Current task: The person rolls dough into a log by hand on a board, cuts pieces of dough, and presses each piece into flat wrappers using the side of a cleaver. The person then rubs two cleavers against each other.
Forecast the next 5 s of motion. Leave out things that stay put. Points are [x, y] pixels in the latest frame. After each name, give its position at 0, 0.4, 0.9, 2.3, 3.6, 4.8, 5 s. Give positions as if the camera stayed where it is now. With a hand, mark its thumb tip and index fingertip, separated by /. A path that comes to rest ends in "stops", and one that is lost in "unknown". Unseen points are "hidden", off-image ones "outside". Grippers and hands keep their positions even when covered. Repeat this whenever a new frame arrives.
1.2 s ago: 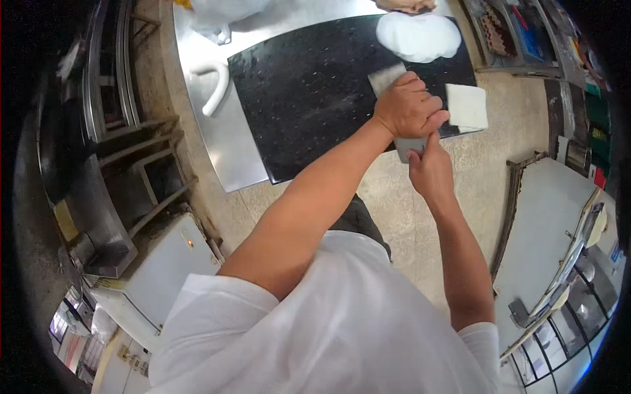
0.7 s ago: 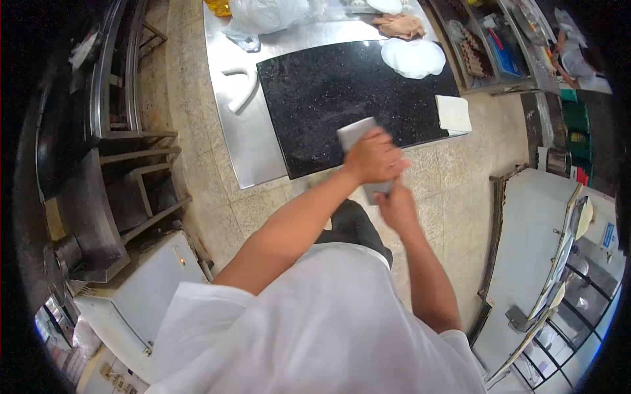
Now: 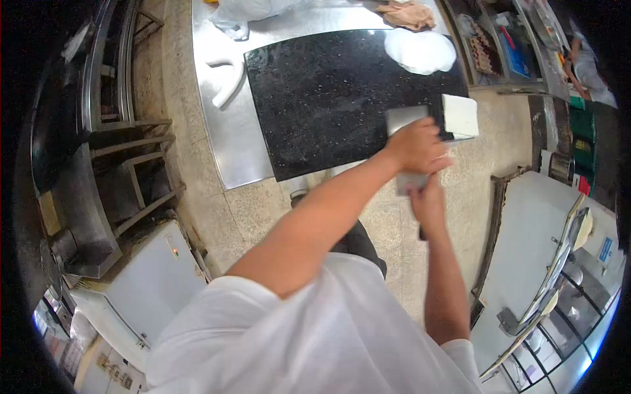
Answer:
cleaver with black handle: [411, 160] [321, 154] [401, 137] [322, 133] [315, 214] [343, 301] [336, 307]
left hand: [450, 165]/[434, 154] [357, 142]/[342, 141] [442, 130]/[425, 127] [355, 110]/[341, 114] [293, 244]/[294, 232] [375, 267]/[372, 269] [330, 300]/[321, 293]
right hand: [411, 185]/[430, 163] [344, 187]/[353, 164] [407, 160]/[424, 135] [346, 159]/[354, 135] [304, 237]/[317, 227] [323, 312]/[331, 305] [311, 317]/[315, 312]

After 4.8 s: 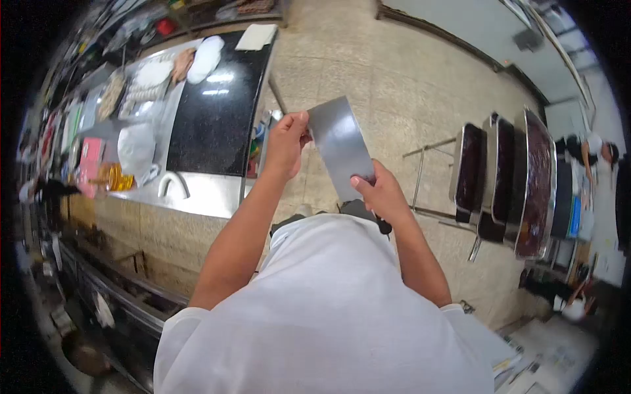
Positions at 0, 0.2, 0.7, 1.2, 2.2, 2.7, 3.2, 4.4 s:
cleaver with black handle: [344, 154] [356, 166] [441, 212] [387, 172] [353, 165] [313, 192] [318, 199] [351, 198]
cleaver with steel handle: hidden hidden hidden hidden [431, 245] [361, 143] [349, 160] [392, 164]
left hand: [302, 112]/[310, 117] [339, 167]/[335, 174] [357, 221]/[345, 220] [392, 237]/[387, 216] [351, 211]/[356, 199] [306, 228]/[317, 216] [310, 230]/[320, 220] [335, 230]/[346, 222]
right hand: [353, 179]/[357, 173] [358, 196]/[363, 193] [416, 233]/[412, 226] [441, 233]/[447, 229] [415, 274]/[415, 276] [362, 177]/[366, 174] [367, 186]/[375, 178] [388, 194]/[393, 187]

